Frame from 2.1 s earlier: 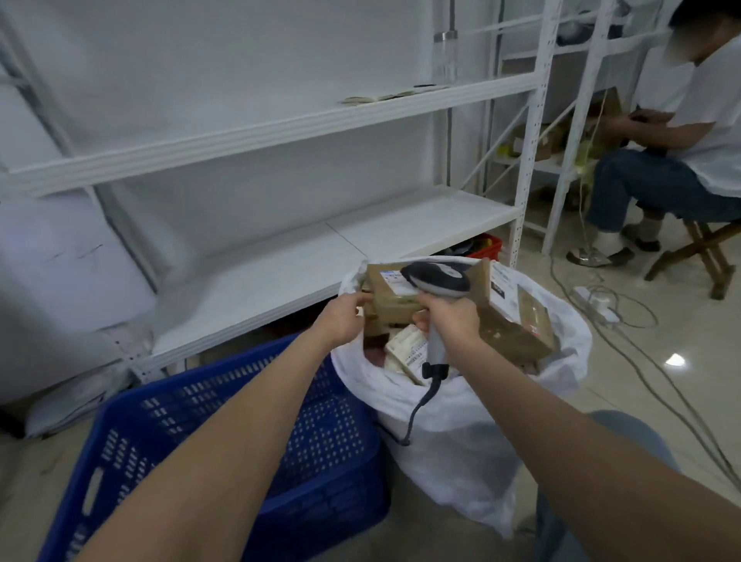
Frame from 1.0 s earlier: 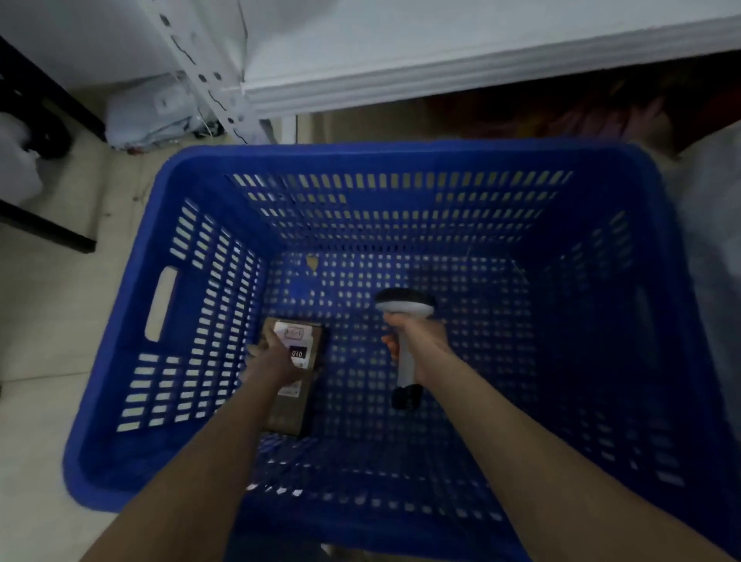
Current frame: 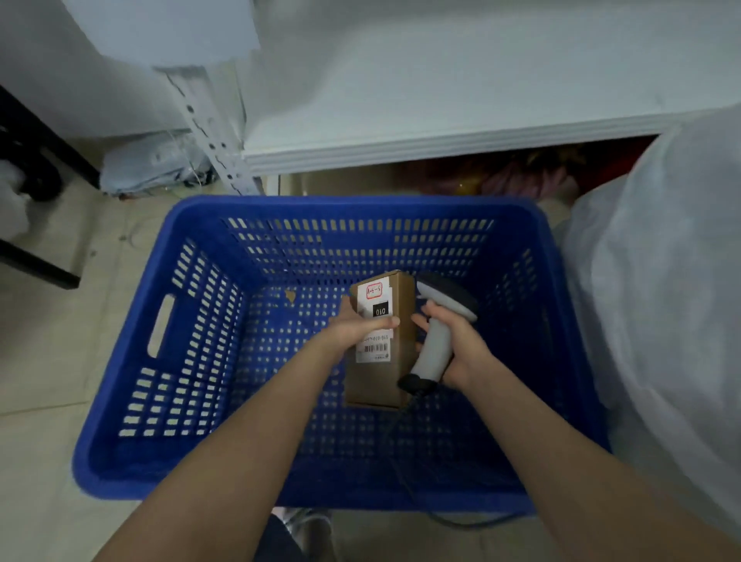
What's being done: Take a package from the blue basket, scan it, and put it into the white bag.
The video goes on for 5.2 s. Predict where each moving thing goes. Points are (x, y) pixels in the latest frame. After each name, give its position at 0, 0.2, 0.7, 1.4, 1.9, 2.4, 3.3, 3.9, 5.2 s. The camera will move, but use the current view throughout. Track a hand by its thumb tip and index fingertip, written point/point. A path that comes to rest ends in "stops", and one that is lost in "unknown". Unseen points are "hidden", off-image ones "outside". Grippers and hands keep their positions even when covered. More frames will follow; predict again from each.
gray and black barcode scanner: (440, 327) (481, 333) (736, 413) outside hidden hidden hidden outside outside
flat cardboard box labeled 010: (381, 340) (405, 357) outside outside outside outside hidden outside outside
large white woven bag: (666, 313) (666, 313) (666, 313) (666, 313) (666, 313) (666, 313) (666, 313) (666, 313) (643, 374)
left hand: (402, 318)/(363, 305) (381, 312)/(380, 320) (427, 398)/(418, 332) (477, 402)/(423, 316) (509, 396)/(442, 307) (577, 391)/(498, 293) outside outside outside/(642, 291)
right hand: (422, 303)/(411, 314) (456, 300)/(445, 308) (670, 349)/(649, 370) outside unknown

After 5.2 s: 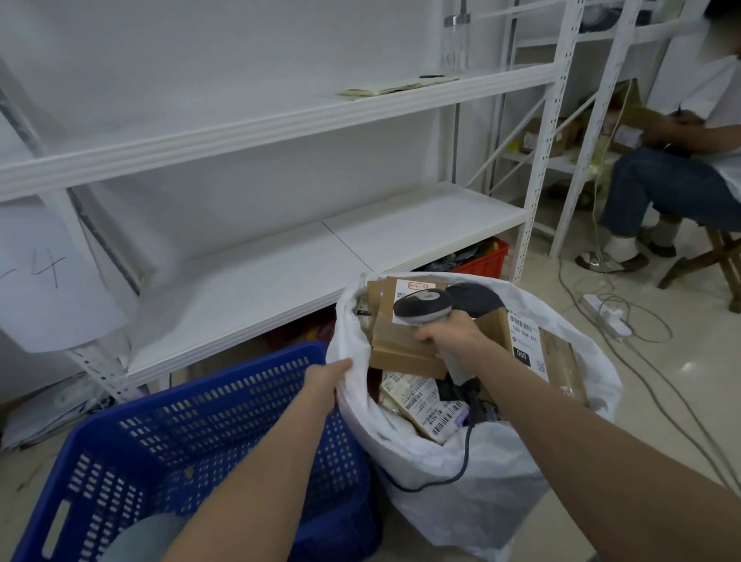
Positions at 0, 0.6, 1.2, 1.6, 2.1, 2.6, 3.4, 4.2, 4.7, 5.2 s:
gray and black barcode scanner: (438, 324) (502, 319) (527, 347) (594, 365) (564, 362) (519, 307) (508, 257) (518, 184) (560, 236) (533, 251)
large white woven bag: (469, 423) (481, 441) (486, 427) (474, 413) (463, 406) (436, 364) (445, 311) (449, 252) (457, 259) (455, 266)
taped cardboard box labeled 060: (536, 356) (536, 356) (536, 356) (522, 359) (486, 346) (442, 325) stops
left hand: (355, 358)/(328, 374) (423, 286)/(396, 278) (466, 320)/(463, 302) (502, 355)/(469, 337) (456, 351)/(445, 338) (423, 314)/(419, 313) (438, 298)/(379, 340) (365, 184)/(355, 215) (394, 173)/(366, 193) (386, 179)/(385, 181)
right hand: (419, 338)/(426, 332) (480, 303)/(489, 309) (508, 335)/(526, 341) (576, 352)/(584, 359) (546, 353)/(552, 357) (502, 304)/(508, 306) (491, 262)/(498, 265) (499, 185)/(501, 191) (540, 235)/(543, 249) (511, 257)/(519, 252)

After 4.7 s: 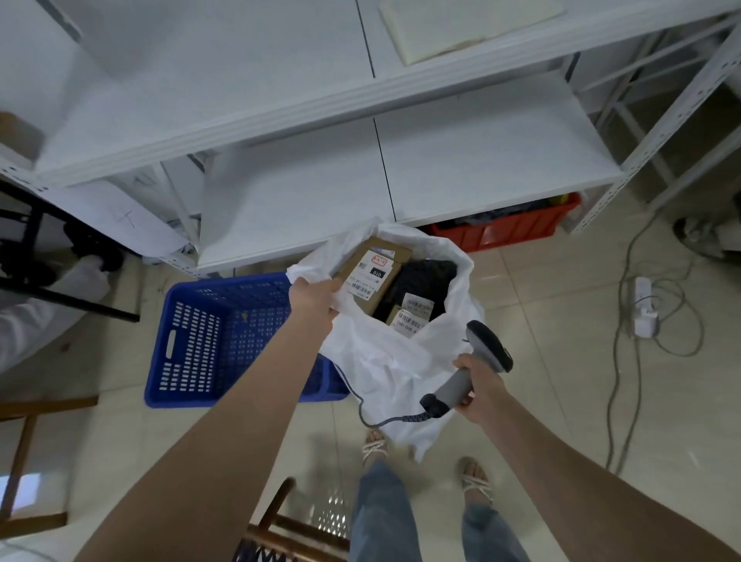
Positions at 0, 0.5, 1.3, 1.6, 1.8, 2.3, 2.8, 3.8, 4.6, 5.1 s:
gray and black barcode scanner: (470, 367) (457, 355) (420, 286) (389, 295) (395, 308) (461, 278) (422, 264) (442, 288) (459, 210) (416, 280)
large white woven bag: (391, 338) (394, 333) (403, 336) (398, 330) (391, 332) (396, 323) (384, 324) (392, 341) (403, 305) (396, 338)
left hand: (337, 284)/(319, 280) (327, 291)/(337, 275) (336, 294)/(343, 285) (365, 323)/(372, 314) (338, 289)/(342, 290) (377, 297)/(369, 275) (329, 267)/(342, 255) (383, 310)/(375, 320) (317, 200)/(329, 188) (389, 293)/(399, 281)
right hand: (448, 365)/(454, 368) (436, 352)/(443, 352) (391, 297)/(398, 284) (364, 293)/(370, 294) (370, 313)/(379, 305) (437, 273)/(447, 276) (394, 283)/(398, 271) (413, 276)/(429, 286) (437, 229)/(443, 219) (393, 287)/(395, 276)

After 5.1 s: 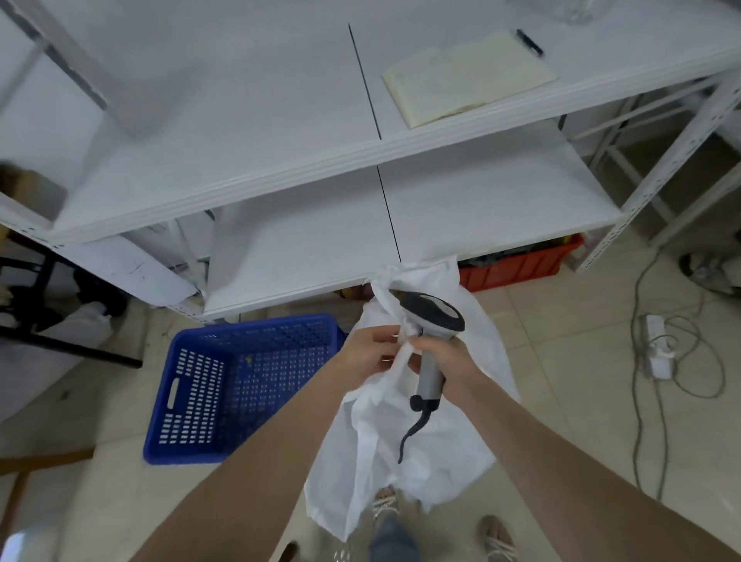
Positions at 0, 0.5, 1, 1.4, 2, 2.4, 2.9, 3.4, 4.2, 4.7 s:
gray and black barcode scanner: (430, 338) (441, 324) (444, 332) (480, 310) (430, 324) (422, 328) (409, 347) (433, 347) (481, 329) (443, 317)
large white woven bag: (411, 400) (406, 392) (410, 382) (401, 364) (402, 393) (410, 397) (414, 399) (418, 392) (422, 374) (409, 360)
left hand: (401, 351)/(411, 337) (409, 358)/(421, 340) (396, 282)/(387, 285) (336, 238)/(347, 232) (392, 360)/(387, 328) (364, 365)/(370, 356) (370, 372)/(388, 350) (379, 368)/(377, 346) (421, 320)/(415, 326) (426, 353)/(425, 306)
right hand: (406, 346)/(408, 334) (420, 332)/(427, 331) (429, 352)/(430, 344) (451, 320)/(458, 317) (408, 336)/(415, 326) (408, 346)/(414, 336) (387, 366)/(398, 351) (409, 359)/(419, 348) (458, 331)/(467, 324) (427, 311)/(425, 313)

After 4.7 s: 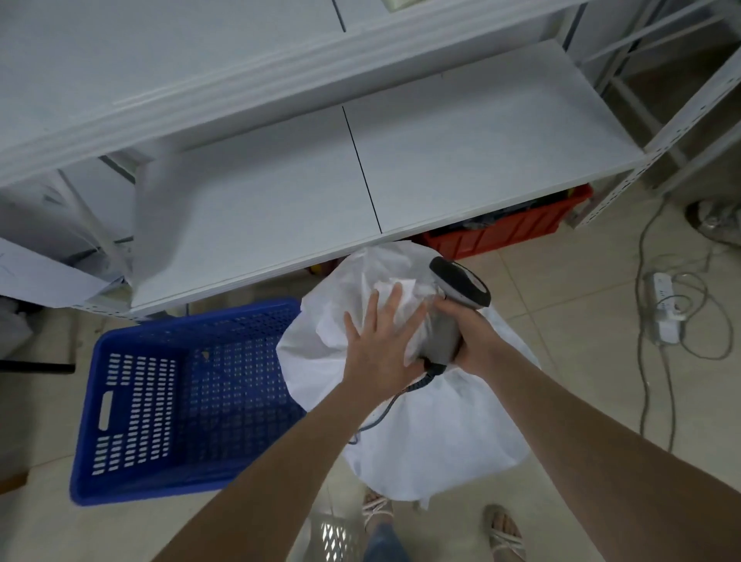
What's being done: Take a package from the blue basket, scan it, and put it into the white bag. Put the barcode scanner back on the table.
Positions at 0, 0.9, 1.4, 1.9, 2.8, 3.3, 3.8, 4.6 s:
gray and black barcode scanner: (449, 308) (482, 353) (469, 356) (466, 365) (241, 322) (190, 268) (258, 225) (277, 216)
left hand: (428, 361)/(424, 296) (426, 359)/(427, 302) (432, 370)/(431, 319) (389, 386)/(398, 329) (206, 356)/(208, 342) (198, 313)/(200, 321) (225, 274)/(225, 260) (232, 292)/(231, 280)
right hand: (427, 303)/(423, 304) (463, 354)/(459, 330) (451, 355)/(451, 338) (447, 357)/(451, 346) (219, 327)/(222, 335) (182, 283)/(182, 277) (249, 252)/(261, 248) (278, 242)/(294, 222)

